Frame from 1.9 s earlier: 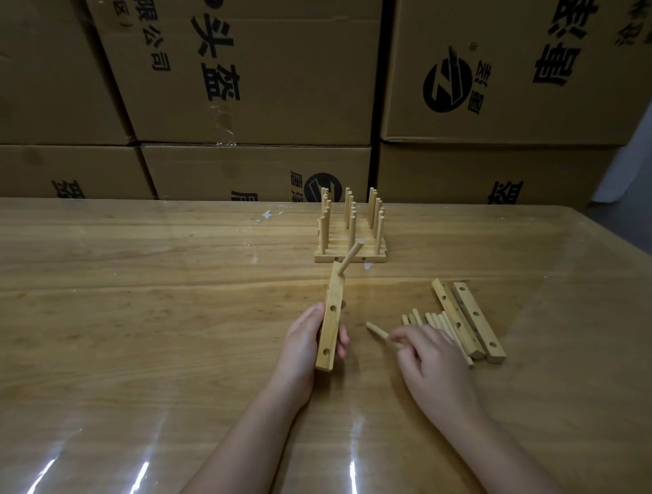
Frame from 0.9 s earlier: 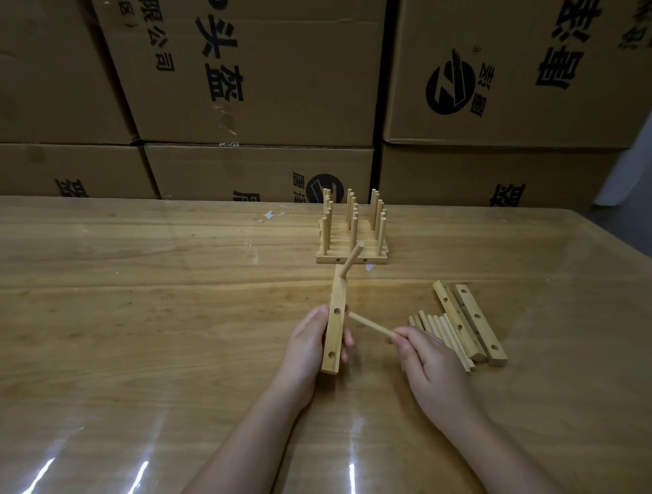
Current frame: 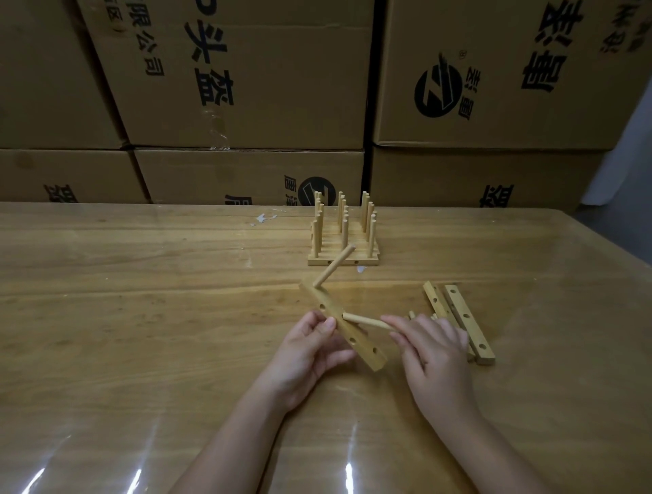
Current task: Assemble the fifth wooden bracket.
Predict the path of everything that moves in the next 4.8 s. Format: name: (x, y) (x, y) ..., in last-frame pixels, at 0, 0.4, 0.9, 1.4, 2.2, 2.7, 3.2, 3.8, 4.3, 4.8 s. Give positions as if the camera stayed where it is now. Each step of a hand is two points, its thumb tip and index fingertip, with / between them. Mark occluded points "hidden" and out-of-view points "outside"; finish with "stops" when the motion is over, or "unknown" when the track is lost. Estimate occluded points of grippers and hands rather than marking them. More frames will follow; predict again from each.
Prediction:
wooden bar with holes and peg: (343, 325) (345, 331) (348, 337) (350, 337) (346, 333) (344, 329) (330, 316) (311, 302) (316, 303) (322, 306)
wooden dowel: (375, 323) (385, 324) (391, 325) (390, 325) (385, 320) (380, 308) (346, 281) (328, 275) (344, 284) (356, 294)
wooden dowel: hidden hidden hidden hidden (408, 347) (408, 347) (387, 344) (381, 329) stops
left hand: (336, 320)/(342, 319) (341, 323)/(354, 320) (348, 327)/(361, 327) (349, 327)/(362, 326) (342, 324)/(357, 327) (339, 319)/(353, 318) (321, 308)/(337, 306) (308, 301)/(318, 297) (316, 305)/(324, 299) (323, 310)/(331, 300)
right hand: (398, 332)/(382, 316) (413, 332)/(391, 312) (427, 330)/(398, 311) (407, 330)/(392, 302) (425, 313)/(413, 307) (439, 307)/(429, 289) (384, 349)/(385, 322) (386, 337)/(383, 329) (392, 338)/(389, 324) (396, 332)/(392, 324)

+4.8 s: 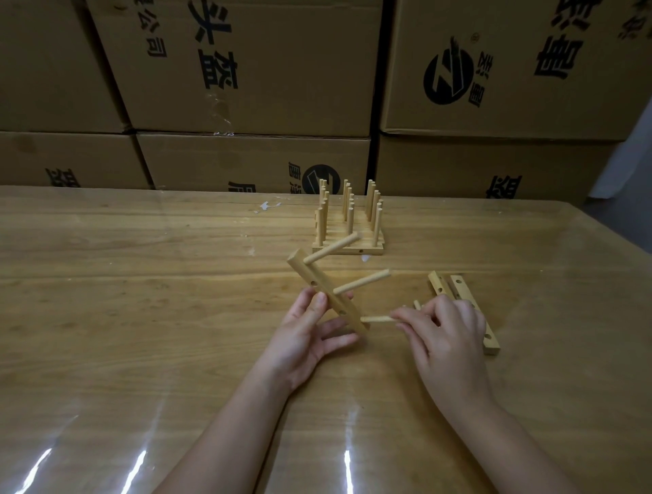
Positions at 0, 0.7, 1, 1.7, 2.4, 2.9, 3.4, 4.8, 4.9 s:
wooden bar with holes and peg: (328, 293) (332, 298) (330, 297) (332, 297) (343, 301) (375, 308) (355, 320) (349, 269) (347, 263)
wooden dowel: (362, 282) (362, 283) (360, 281) (364, 283) (364, 266) (377, 271) (353, 290) (349, 246) (349, 240)
wooden dowel: (391, 319) (393, 318) (389, 314) (389, 316) (400, 289) (417, 272) (393, 291) (379, 246) (377, 240)
left hand: (329, 297)/(336, 287) (330, 296)/(342, 288) (328, 295)/(340, 288) (329, 296)/(341, 289) (340, 299)/(346, 291) (336, 303)/(343, 296) (314, 320)/(308, 302) (321, 268)/(311, 258) (321, 262)/(311, 253)
right hand: (402, 321)/(398, 312) (407, 317)/(407, 288) (416, 311)/(407, 297) (412, 310)/(407, 305) (387, 325)/(394, 300) (428, 303)/(430, 284) (402, 329)/(397, 300) (401, 326)/(393, 308) (401, 325)/(393, 310)

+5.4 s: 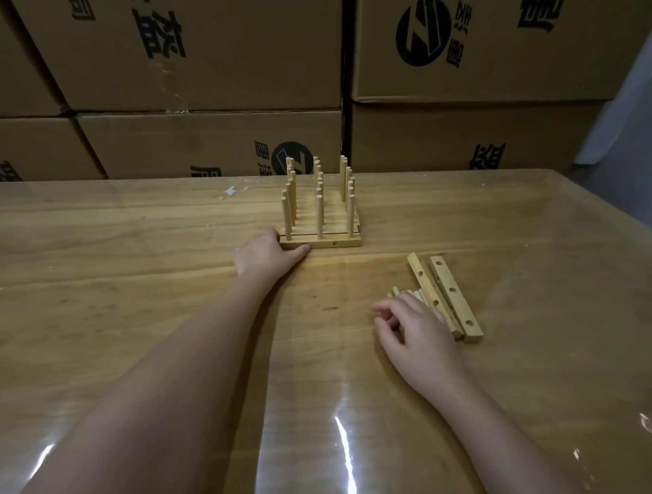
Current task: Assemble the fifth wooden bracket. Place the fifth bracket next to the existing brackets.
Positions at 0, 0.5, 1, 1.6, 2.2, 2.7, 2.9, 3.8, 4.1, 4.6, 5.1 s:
wooden bar with holes: (456, 296) (456, 296) (456, 296) (456, 296) (456, 296) (450, 293) (439, 288) (431, 272) (370, 291) (275, 321) (259, 319)
wooden dowel: hidden hidden hidden hidden (395, 329) (395, 329) (395, 329) (395, 329) (388, 322) (377, 312) (366, 308)
left hand: (308, 241)/(278, 241) (313, 241)/(279, 238) (309, 240)/(280, 238) (306, 239)/(276, 227) (304, 280)/(297, 257) (312, 316)/(316, 302) (315, 316)/(318, 301) (320, 319)/(325, 304) (333, 316)/(335, 310) (280, 278)/(309, 286) (268, 275)/(302, 287)
right hand: (375, 317)/(367, 305) (375, 316)/(366, 308) (374, 317)/(367, 310) (374, 318)/(364, 308) (422, 308)/(414, 290) (447, 303)/(454, 283) (444, 303)/(447, 284) (430, 282)/(446, 261) (381, 300)/(392, 289) (373, 313)/(379, 298) (374, 321)/(377, 294)

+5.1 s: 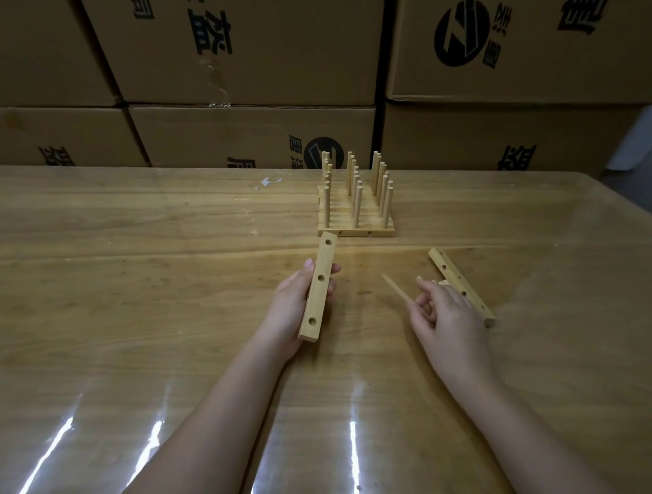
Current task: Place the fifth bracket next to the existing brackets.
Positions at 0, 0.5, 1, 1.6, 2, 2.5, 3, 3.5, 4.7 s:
wooden bar with holes: (319, 287) (343, 304) (350, 311) (350, 313) (352, 309) (354, 309) (363, 300) (365, 300) (309, 287)
wooden dowel: (401, 292) (438, 278) (417, 282) (417, 288) (400, 294) (401, 295) (402, 297) (402, 299) (332, 225)
wooden dowel: hidden hidden hidden hidden (426, 290) (426, 290) (426, 290) (426, 290) (414, 282)
left hand: (312, 257)/(342, 270) (343, 271)/(363, 286) (354, 280)/(371, 280) (356, 280)/(372, 280) (359, 284)/(376, 275) (359, 286)/(375, 273) (358, 293)/(374, 272) (364, 296)/(375, 275) (306, 254)/(338, 264)
right hand: (409, 304)/(412, 280) (438, 278)/(428, 273) (422, 288)/(413, 277) (418, 287)/(405, 280) (403, 291)/(377, 295) (401, 295)/(381, 299) (401, 296)/(384, 301) (399, 297)/(383, 303) (411, 299)/(407, 290)

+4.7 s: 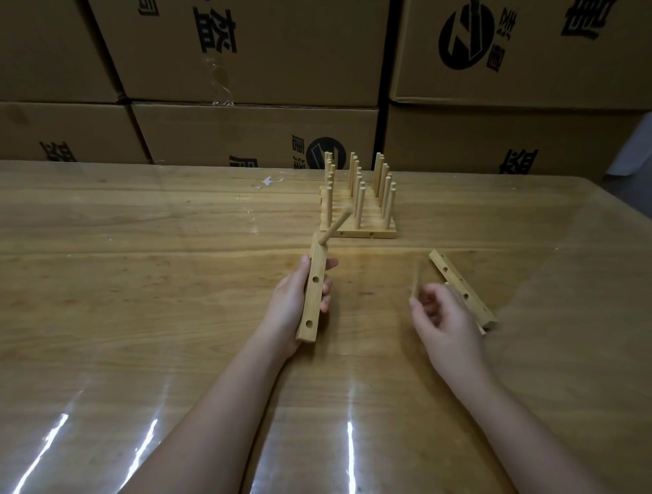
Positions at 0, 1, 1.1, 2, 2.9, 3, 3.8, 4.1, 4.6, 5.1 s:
wooden bar with holes: (314, 287) (359, 309) (360, 309) (360, 318) (361, 318) (363, 313) (346, 288) stops
wooden dowel: (335, 226) (377, 243) (379, 244) (392, 258) (391, 258) (386, 248) (337, 221) (335, 224) (343, 237) (346, 237)
wooden dowel: (416, 284) (408, 299) (407, 300) (406, 303) (405, 303) (406, 293) (367, 250) (368, 254) (374, 271) (378, 271)
wooden dowel: hidden hidden hidden hidden hidden hidden (431, 292) (421, 291) (412, 299) (412, 298)
left hand: (309, 254)/(340, 265) (349, 278)/(366, 281) (350, 279)/(367, 282) (359, 288)/(365, 294) (358, 289)/(363, 295) (355, 283)/(365, 288) (328, 262)/(346, 265) (329, 264)/(345, 262) (333, 269)/(348, 262) (334, 269)/(348, 263)
right hand: (413, 301)/(409, 292) (405, 299)/(392, 295) (404, 299)/(390, 296) (396, 305)/(389, 305) (398, 304)/(386, 303) (401, 300)/(388, 296) (421, 292)/(421, 285) (423, 289)/(415, 283) (409, 298)/(412, 293) (405, 301)/(409, 294)

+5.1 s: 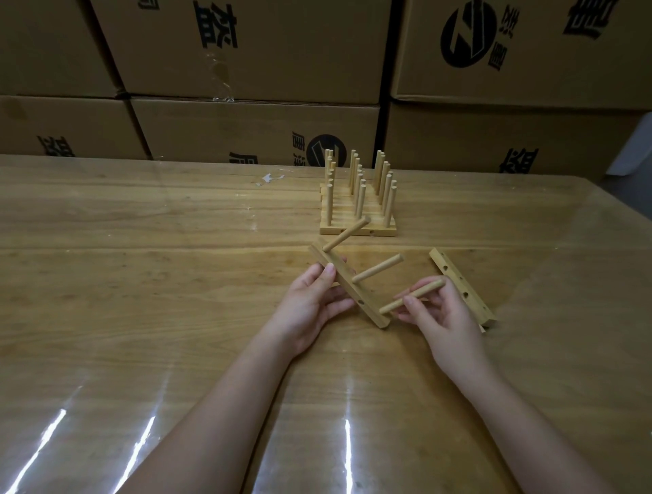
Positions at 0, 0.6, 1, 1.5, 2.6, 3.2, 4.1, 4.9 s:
wooden bar with holes: (349, 285) (348, 286) (349, 287) (377, 310) (380, 329) (379, 329) (385, 327) (365, 314)
wooden dowel: (346, 234) (343, 234) (348, 233) (337, 278) (340, 294) (338, 299) hidden (324, 279)
wooden dowel: (378, 269) (375, 267) (379, 266) (380, 284) (384, 302) (384, 301) (384, 308) (366, 288)
wooden dowel: (413, 295) (406, 301) (411, 300) (430, 293) (427, 304) (427, 305) (432, 304) (411, 297)
left hand: (334, 267)/(349, 260) (333, 267)/(347, 265) (338, 266)/(349, 265) (342, 270)/(343, 257) (345, 268)/(345, 293) (345, 244)/(361, 262) (391, 287)/(400, 266) (336, 311)/(331, 295)
right hand: (405, 299)/(410, 291) (398, 304)/(398, 298) (401, 301)/(400, 298) (421, 292)/(413, 289) (427, 277)/(430, 308) (439, 269)/(426, 313) (445, 271)/(416, 303) (454, 263)/(426, 271)

